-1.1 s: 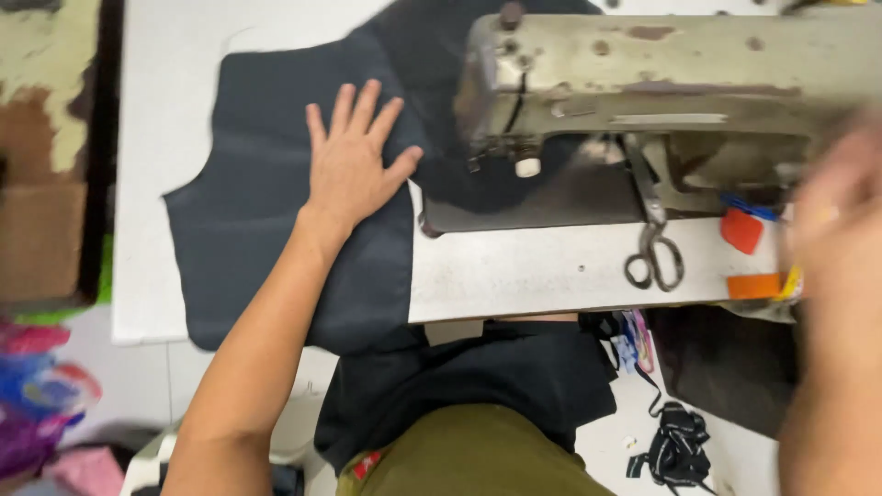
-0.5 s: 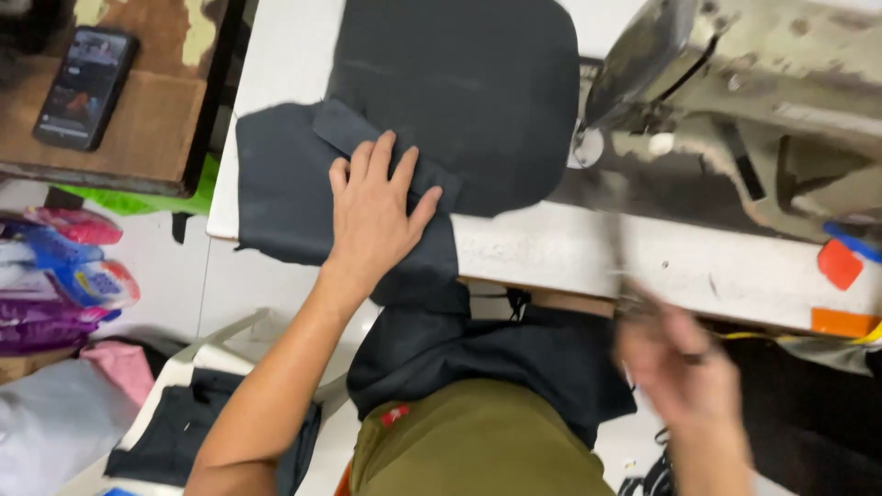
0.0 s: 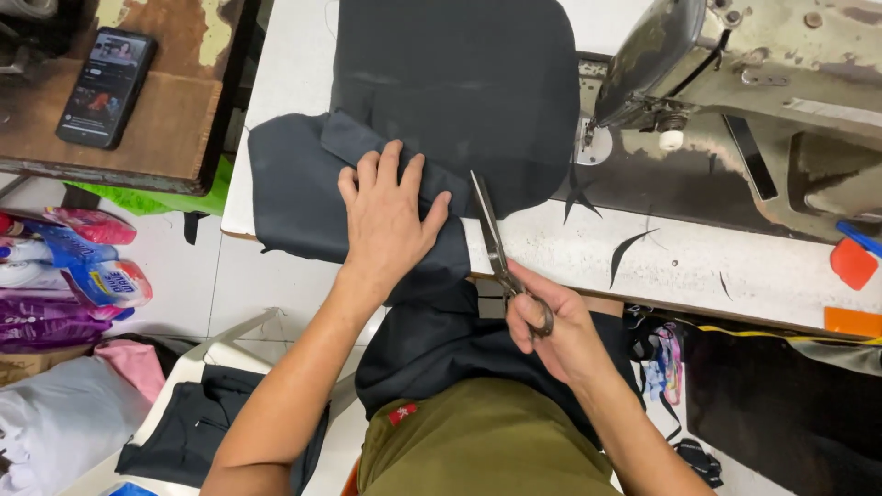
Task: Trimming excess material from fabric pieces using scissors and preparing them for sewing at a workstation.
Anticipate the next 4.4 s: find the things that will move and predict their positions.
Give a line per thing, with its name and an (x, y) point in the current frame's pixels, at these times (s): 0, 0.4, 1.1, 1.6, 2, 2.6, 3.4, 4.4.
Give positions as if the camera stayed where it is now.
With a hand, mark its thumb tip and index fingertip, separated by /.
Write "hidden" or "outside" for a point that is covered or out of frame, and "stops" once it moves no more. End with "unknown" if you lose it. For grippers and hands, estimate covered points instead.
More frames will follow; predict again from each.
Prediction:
metal tailor's scissors: (504, 273) (599, 296) (534, 280) (530, 284) (724, 226) (733, 218) (733, 218) (755, 231)
dark fabric panel with pocket piece: (413, 152) (427, 141) (385, 152) (391, 148) (435, 172) (523, 291) (565, 263) (529, 234)
left hand: (446, 194)/(417, 162) (527, 221)/(519, 191) (431, 163)/(418, 184) (445, 162)/(440, 172) (450, 70)/(432, 20) (498, 222)/(474, 157) (570, 252)/(552, 184) (434, 198)/(389, 167)
right hand: (520, 296)/(507, 264) (605, 323)/(603, 284) (572, 305)/(534, 281) (557, 312)/(538, 278) (690, 279)/(703, 250) (566, 423)/(561, 394) (595, 163)/(595, 160) (787, 285)/(800, 265)

